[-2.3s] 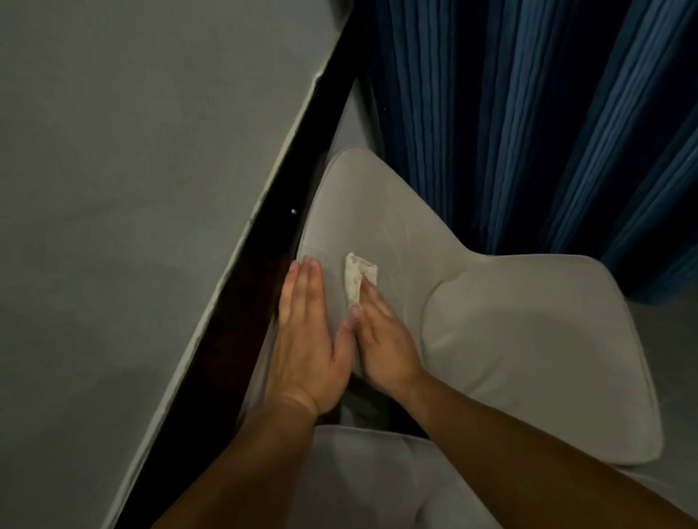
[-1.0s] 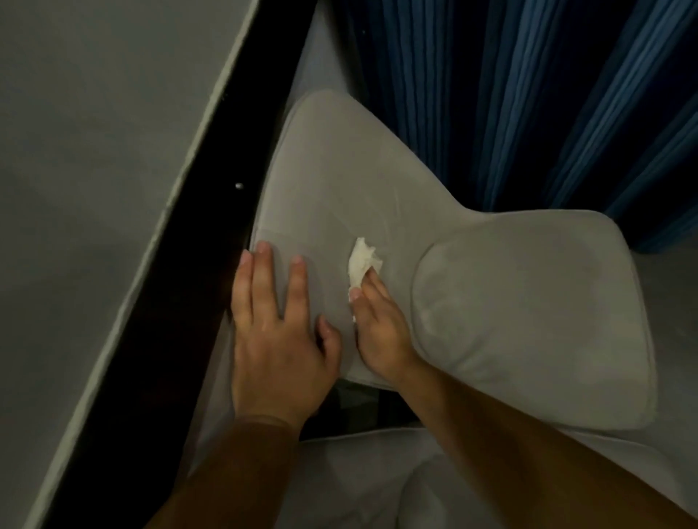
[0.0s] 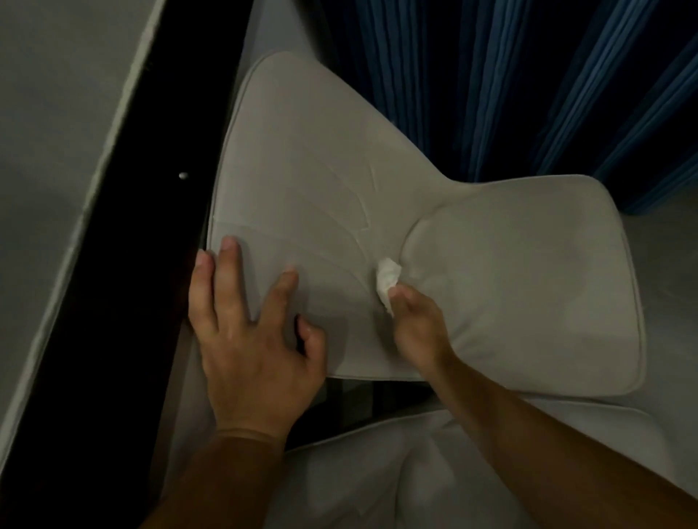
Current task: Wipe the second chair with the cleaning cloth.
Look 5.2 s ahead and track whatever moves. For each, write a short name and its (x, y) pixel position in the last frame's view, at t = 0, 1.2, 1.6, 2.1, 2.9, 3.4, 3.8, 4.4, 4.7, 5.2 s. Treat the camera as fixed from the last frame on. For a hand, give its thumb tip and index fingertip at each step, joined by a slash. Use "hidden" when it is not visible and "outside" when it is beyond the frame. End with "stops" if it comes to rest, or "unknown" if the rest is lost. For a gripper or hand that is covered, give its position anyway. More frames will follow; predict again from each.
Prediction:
white cleaning cloth: (388, 280) (390, 273) (323, 210) (333, 166) (293, 96) (261, 70) (340, 50) (303, 57) (385, 161) (365, 174)
left hand: (295, 312)/(283, 270) (290, 296)/(256, 252) (291, 293)/(267, 254) (292, 290)/(277, 251) (291, 288)/(278, 250) (292, 290)/(282, 253) (295, 292)/(283, 253) (292, 292)/(280, 250) (292, 290)/(278, 250) (288, 288)/(273, 250)
right hand: (395, 291)/(386, 291) (389, 271)/(382, 279) (312, 222)/(316, 217) (328, 170)/(324, 166) (279, 113)/(283, 111) (264, 102)/(254, 72) (340, 43)/(333, 60) (304, 91)/(314, 61) (381, 174)/(393, 171) (357, 193)/(368, 174)

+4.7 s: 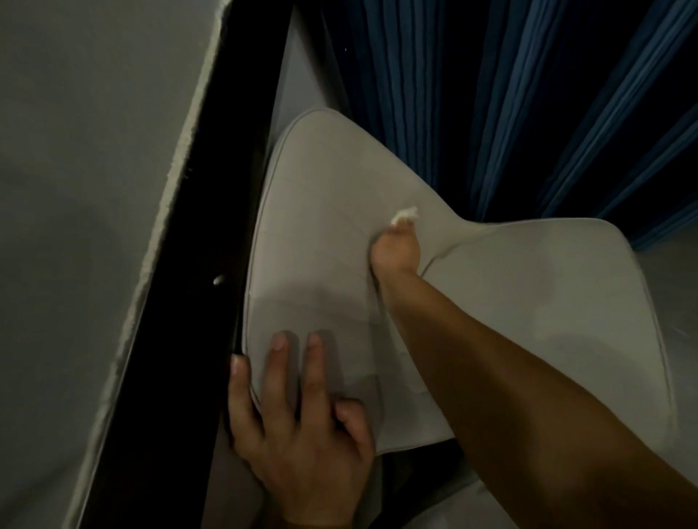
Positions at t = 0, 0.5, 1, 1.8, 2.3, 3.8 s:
white cleaning cloth: (404, 218) (385, 233) (386, 236) (353, 151) (438, 195) (455, 400)
left hand: (330, 392)/(310, 341) (324, 388)/(304, 341) (323, 383)/(302, 334) (328, 384)/(305, 343) (328, 384)/(306, 341) (446, 152)/(472, 41)
right hand: (401, 233)/(411, 227) (377, 254)/(387, 231) (393, 223)/(384, 216) (343, 182)/(347, 154) (426, 202)/(438, 205) (460, 392)/(440, 388)

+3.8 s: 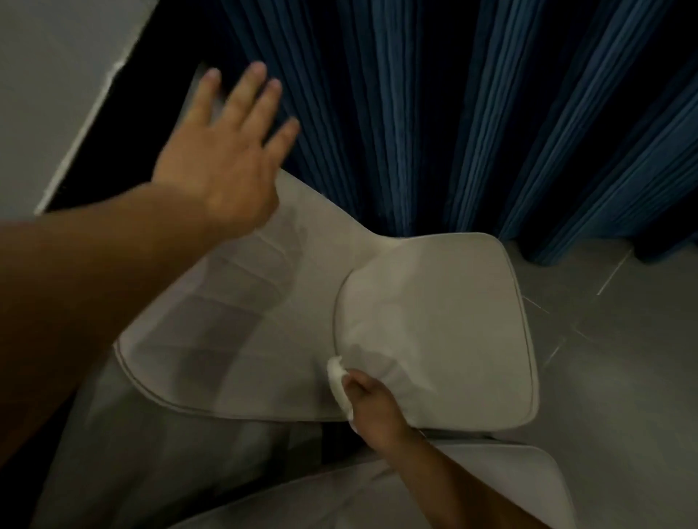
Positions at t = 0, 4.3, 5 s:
white cleaning cloth: (339, 384) (362, 342) (419, 292)
left hand: (282, 177)/(288, 102) (279, 175)/(246, 177) (357, 411)/(327, 366)
right hand: (340, 376)/(330, 376) (370, 346)/(361, 337) (433, 294)/(426, 283)

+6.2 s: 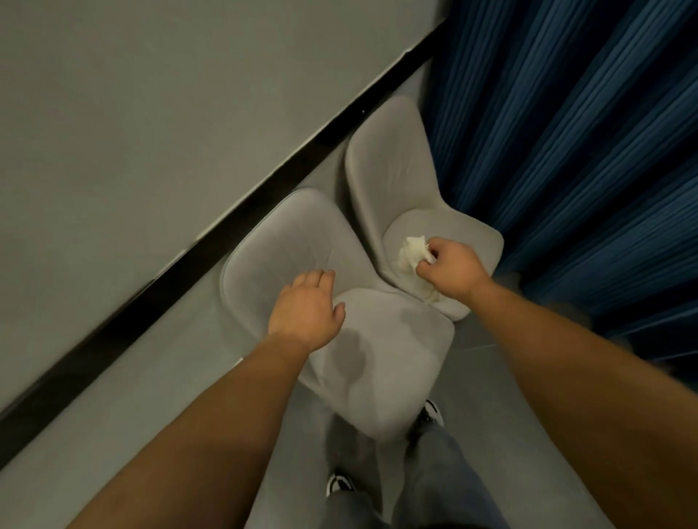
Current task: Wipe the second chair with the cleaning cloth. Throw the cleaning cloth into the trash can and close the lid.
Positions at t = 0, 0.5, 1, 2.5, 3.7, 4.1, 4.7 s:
white cleaning cloth: (416, 255) (449, 275) (498, 331) hidden hidden hidden hidden
left hand: (342, 302)/(329, 268) (351, 352)/(325, 317) (439, 484)/(389, 452) unknown
right hand: (419, 265)/(430, 266) (455, 282)/(463, 283) (506, 337)/(510, 332) unknown

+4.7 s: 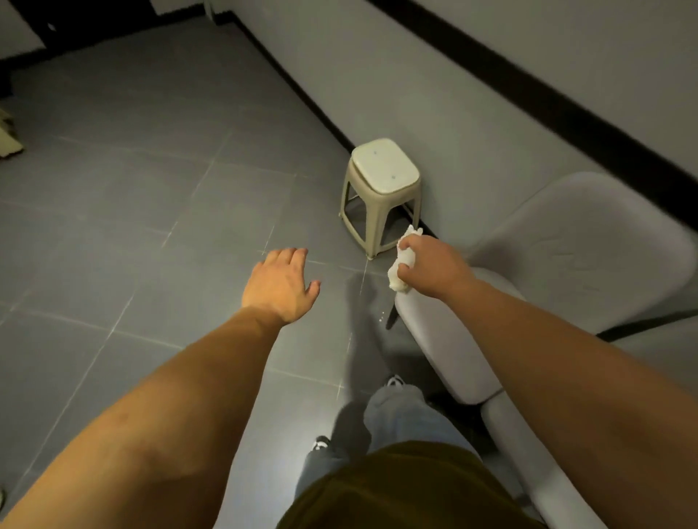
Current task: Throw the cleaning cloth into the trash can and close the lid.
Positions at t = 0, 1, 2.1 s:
white cleaning cloth: (404, 262) (400, 110) (411, 125)
left hand: (316, 279)/(300, 249) (321, 94)/(320, 80) (379, 105)/(390, 99)
right hand: (401, 266)/(401, 253) (393, 115)/(400, 110) (402, 124)/(411, 124)

